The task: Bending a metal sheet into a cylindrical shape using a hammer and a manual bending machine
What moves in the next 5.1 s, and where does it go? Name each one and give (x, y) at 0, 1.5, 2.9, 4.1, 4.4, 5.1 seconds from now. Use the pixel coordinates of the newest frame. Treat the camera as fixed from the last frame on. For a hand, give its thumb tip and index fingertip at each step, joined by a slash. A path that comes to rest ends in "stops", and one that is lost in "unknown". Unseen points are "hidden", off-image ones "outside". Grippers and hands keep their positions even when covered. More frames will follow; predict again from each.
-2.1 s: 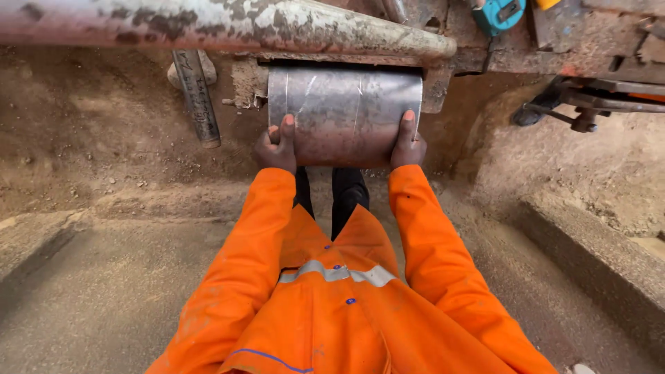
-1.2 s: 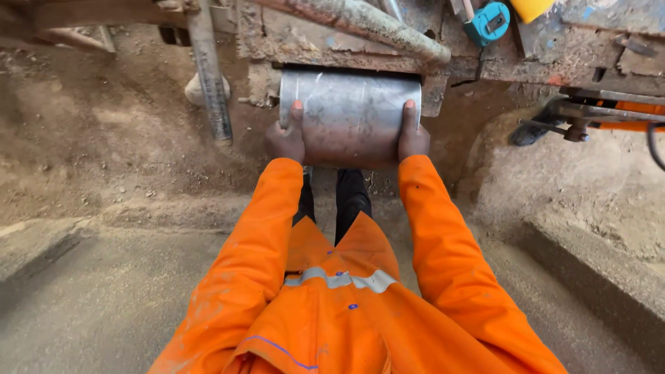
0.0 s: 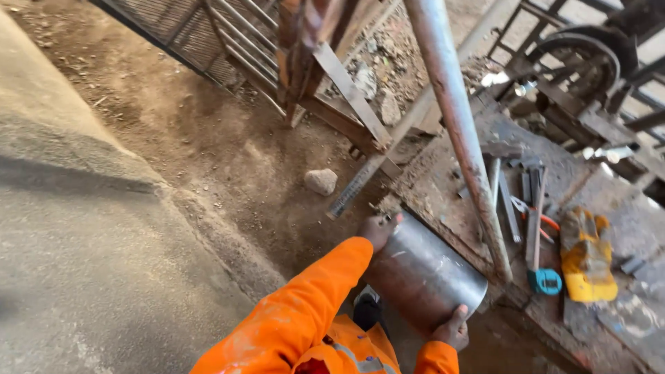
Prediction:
rolled metal sheet cylinder: (424, 274) (395, 294) (420, 338) (443, 309) (438, 303) (446, 263)
left hand: (403, 216)/(380, 230) (349, 289)/(342, 282) (353, 305)/(387, 270) (461, 225)/(448, 232) (470, 240)/(443, 227) (391, 217)/(360, 227)
right hand: (465, 306)/(448, 312) (415, 335)/(414, 346) (474, 335)/(479, 317) (517, 351)/(526, 322) (490, 368)/(500, 338) (504, 302)/(504, 300)

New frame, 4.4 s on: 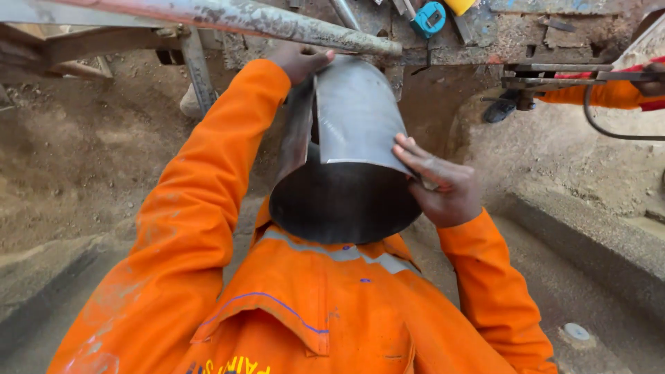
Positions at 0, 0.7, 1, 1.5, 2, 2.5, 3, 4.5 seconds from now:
rolled metal sheet cylinder: (346, 151) (315, 122) (335, 112) (335, 110) (333, 101) (335, 118) (338, 116) (350, 126)
left hand: (336, 54)/(303, 66) (227, 134)/(220, 164) (259, 127)/(257, 150) (282, 45)/(258, 62) (265, 77)/(252, 92) (292, 54)/(279, 80) (282, 54)/(258, 84) (312, 157)/(293, 136)
right hand: (408, 176)/(397, 150) (389, 104)/(386, 104) (427, 85)/(430, 64) (404, 95)/(402, 115) (406, 89)/(400, 110) (403, 80)/(401, 102) (407, 86)/(410, 107) (423, 121)/(422, 135)

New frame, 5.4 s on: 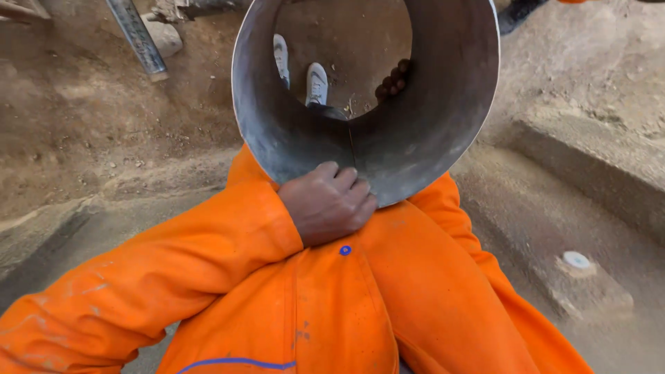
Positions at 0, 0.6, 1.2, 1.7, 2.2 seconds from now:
rolled metal sheet cylinder: (364, 83) (352, 81) (347, 92) (294, 76) (284, 36)
left hand: (362, 202)/(355, 201) (359, 214)/(356, 204) (350, 217)/(351, 209) (329, 149)/(317, 147) (219, 62)/(214, 42)
right hand: (460, 124)/(441, 128) (443, 114)/(427, 115) (422, 38)/(412, 48) (412, 16)/(404, 26) outside

